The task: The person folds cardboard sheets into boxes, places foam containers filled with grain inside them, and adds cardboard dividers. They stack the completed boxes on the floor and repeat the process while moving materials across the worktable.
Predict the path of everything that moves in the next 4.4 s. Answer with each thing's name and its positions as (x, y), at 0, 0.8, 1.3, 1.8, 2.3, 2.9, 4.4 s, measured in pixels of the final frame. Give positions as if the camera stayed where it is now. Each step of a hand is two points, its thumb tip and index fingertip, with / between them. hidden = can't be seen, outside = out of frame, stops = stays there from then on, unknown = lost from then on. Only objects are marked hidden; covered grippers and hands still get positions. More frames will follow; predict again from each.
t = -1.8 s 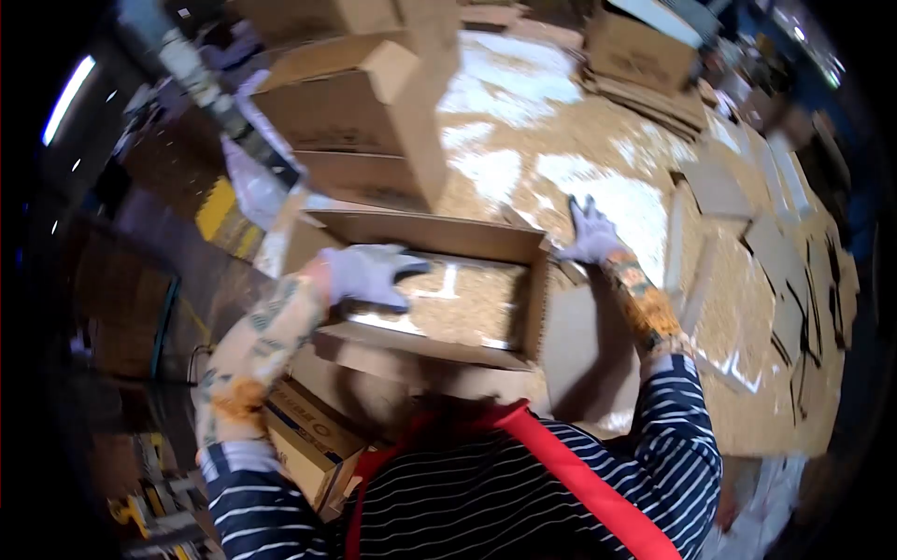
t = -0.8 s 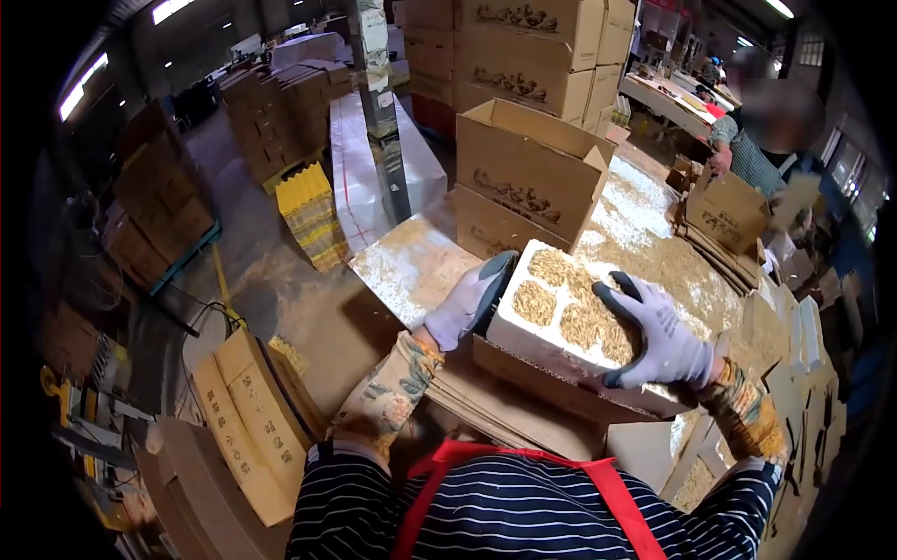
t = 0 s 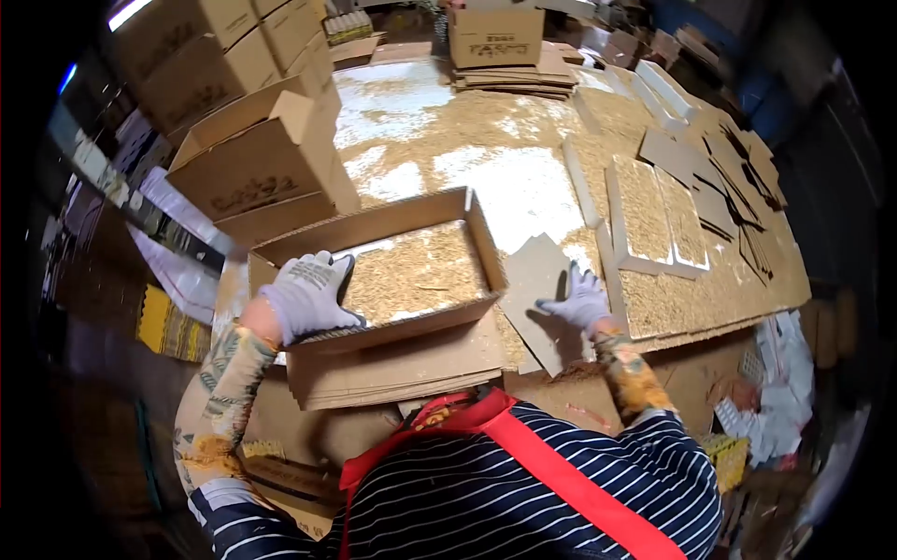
printed cardboard box: (381, 277) (376, 289) (351, 286) (339, 297) (349, 293) (358, 281) (204, 89)
cardboard divider sheet: (544, 298) (343, 207) (353, 257) (324, 248) (360, 289) (373, 283) hidden
left hand: (354, 326)/(340, 266) (369, 294)/(344, 258) (301, 296)/(296, 290) (318, 367)/(309, 353) (257, 316)/(253, 291) (308, 304)/(299, 279) (184, 186)/(180, 175)
right hand: (536, 311)/(573, 268) (394, 195)/(383, 174) (339, 251)/(335, 245) (330, 243)/(325, 234) (353, 329)/(337, 312) (462, 325)/(442, 270) (218, 78)/(234, 63)

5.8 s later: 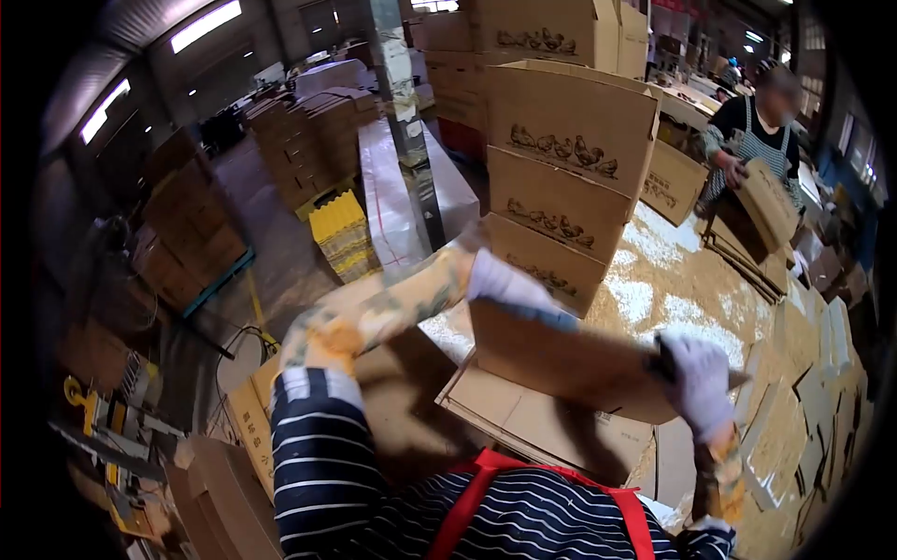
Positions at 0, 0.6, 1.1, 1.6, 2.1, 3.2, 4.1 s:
printed cardboard box: (582, 364) (605, 374) (606, 355) (606, 367) (615, 366) (619, 399) (575, 415)
grain-filled foam tray: (768, 445) (768, 445) (768, 445) (768, 445) (768, 445) (769, 421) (623, 369)
left hand: (561, 324)/(567, 327) (571, 329)/(584, 302) (546, 276)/(587, 246) (578, 300)/(558, 237) (495, 374)/(506, 350) (561, 313)/(591, 289) (564, 293)/(569, 271)
right hand: (655, 385)/(661, 346) (680, 449)/(665, 405) (696, 389)/(694, 351) (635, 424)/(658, 356) (672, 428)/(691, 392) (767, 416)/(796, 404) (618, 435)/(636, 353)

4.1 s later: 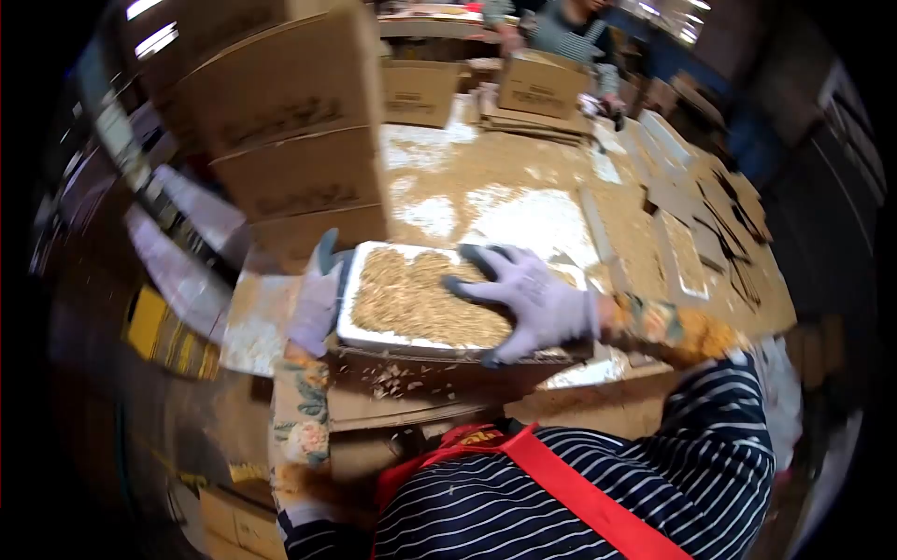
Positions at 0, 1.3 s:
printed cardboard box: (442, 367) (462, 313)
grain-filled foam tray: (451, 297) (470, 332)
grain-filled foam tray: (684, 255) (617, 200)
left hand: (347, 260)/(341, 236) (370, 267)/(366, 237)
right hand: (494, 362)/(452, 276) (665, 256)/(645, 181)

